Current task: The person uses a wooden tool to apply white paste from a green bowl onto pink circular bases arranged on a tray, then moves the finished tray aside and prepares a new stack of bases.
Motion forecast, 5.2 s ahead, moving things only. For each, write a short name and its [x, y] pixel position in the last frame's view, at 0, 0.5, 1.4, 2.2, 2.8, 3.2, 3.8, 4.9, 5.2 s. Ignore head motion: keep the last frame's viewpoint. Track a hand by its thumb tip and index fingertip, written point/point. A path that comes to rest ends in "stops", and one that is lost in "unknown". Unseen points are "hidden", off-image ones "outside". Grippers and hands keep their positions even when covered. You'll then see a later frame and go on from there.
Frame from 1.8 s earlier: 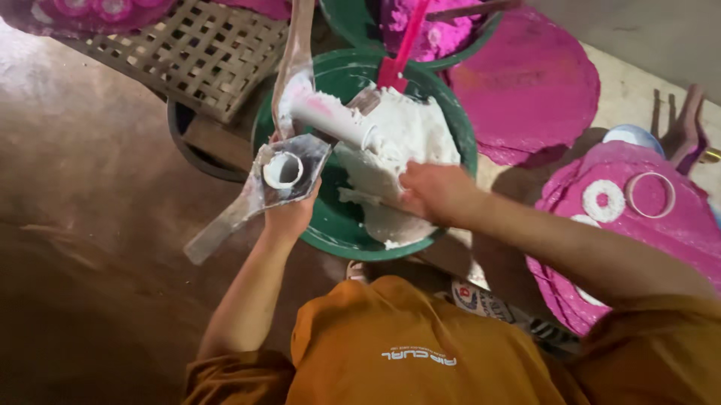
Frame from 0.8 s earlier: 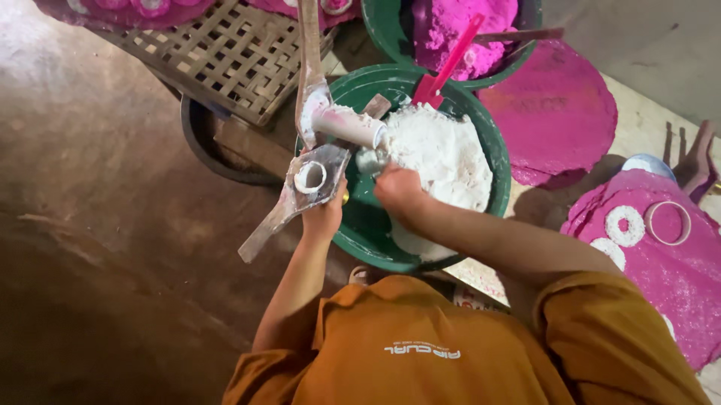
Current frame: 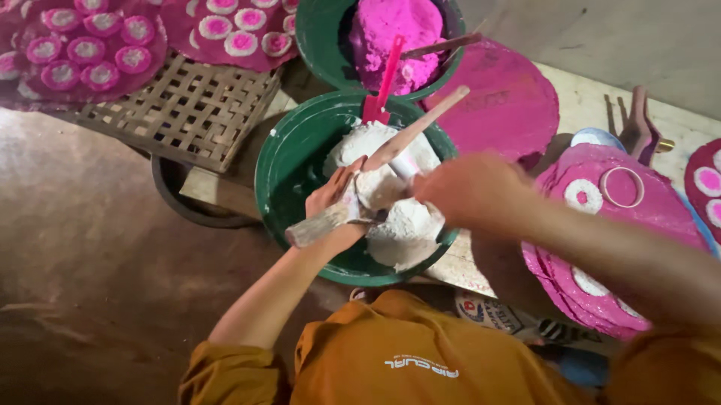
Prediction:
wooden dough press with brass nozzle: [363, 189] [364, 194] [317, 183] [335, 159] [436, 205] [519, 266] [665, 304] outside [644, 279]
wooden spoon for white paste: [400, 191] [397, 204] [395, 196] [390, 191] [449, 243] stops
stack of pink round mats with white paste rings: [608, 234] [608, 234] [608, 234] [608, 234] [608, 234] [608, 234] [608, 234] [656, 249] [653, 246]
left hand: [379, 216]/[363, 160] [375, 215]/[359, 167] [349, 189]/[332, 158] [355, 172]/[330, 135] [405, 253]/[421, 240] [492, 288]/[490, 259] [631, 320]/[631, 305] [550, 263]/[528, 224] [620, 175]/[659, 172]
right hand: [428, 200]/[429, 192] [455, 228]/[438, 212] [470, 221]/[461, 204] [407, 208]/[401, 187] [497, 198]/[481, 137] [643, 283]/[663, 239] outside/[703, 284] outside/[702, 294] outside/[636, 311]

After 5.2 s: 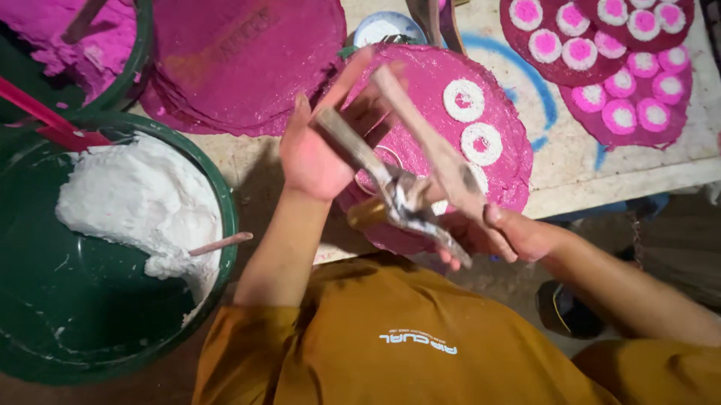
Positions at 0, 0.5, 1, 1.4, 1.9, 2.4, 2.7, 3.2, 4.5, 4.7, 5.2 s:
wooden dough press with brass nozzle: [422, 191] [411, 148] [403, 147] [386, 137] [477, 145] [535, 130] [500, 130] [393, 92] [497, 88] [542, 104] [582, 129]
thin ring mold: [377, 169] [377, 169] [377, 169] [377, 169] [373, 177] [380, 118] [380, 117] [374, 126] [379, 125] [385, 123] [394, 123]
left hand: [297, 112]/[368, 73] [302, 100]/[316, 75] [293, 97]/[316, 92] [273, 78]/[300, 76] [379, 188]/[356, 124] [387, 155]/[364, 88] [385, 125]/[363, 58] [257, 30]/[296, 44] [398, 130]/[357, 86] [397, 149]/[370, 86] [408, 147]/[393, 93]
right hand: [503, 209]/[434, 222] [469, 144]/[458, 181] [453, 151]/[468, 198] [436, 154]/[443, 188] [544, 158]/[488, 174] [609, 168]/[518, 161] [562, 156]/[496, 160] [437, 100]/[455, 137] [546, 117]/[512, 149] [583, 151]/[519, 161] [615, 180]/[545, 170]

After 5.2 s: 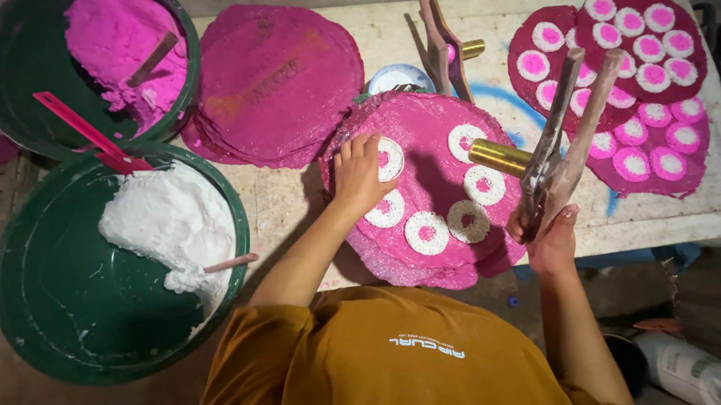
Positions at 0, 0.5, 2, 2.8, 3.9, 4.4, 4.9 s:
wooden dough press with brass nozzle: [552, 163] [561, 171] [462, 198] outside outside outside [47, 281]
wooden spoon for white paste: [223, 266] [223, 266] [223, 266] [223, 266] [178, 246] [73, 265] [82, 265]
thin ring mold: [382, 159] [386, 155] [407, 187] stops
left hand: [396, 179]/[380, 132] [399, 173]/[401, 147] [425, 252]/[404, 191] outside/[176, 366] [33, 300]/[17, 286] outside [77, 288]/[55, 253]
right hand: [584, 210]/[524, 202] [589, 215]/[530, 215] [512, 258]/[498, 240] outside [185, 253]/[177, 245] [97, 270]/[80, 249] [64, 294]/[50, 278]

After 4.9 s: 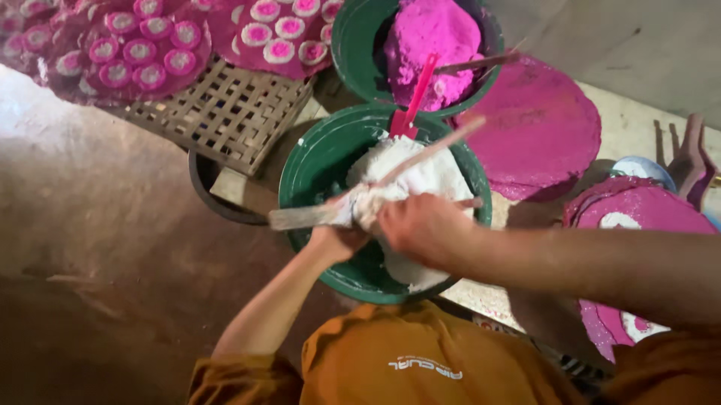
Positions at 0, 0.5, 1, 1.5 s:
wooden spoon for white paste: [422, 207] [410, 198] [396, 197] [404, 192]
left hand: [382, 218]/[379, 183] [372, 214]/[370, 185] [364, 208]/[354, 166] [370, 206]/[355, 158]
right hand: [414, 223]/[403, 205] [465, 199]/[446, 195] [459, 210]/[447, 199] [474, 203]/[464, 193]

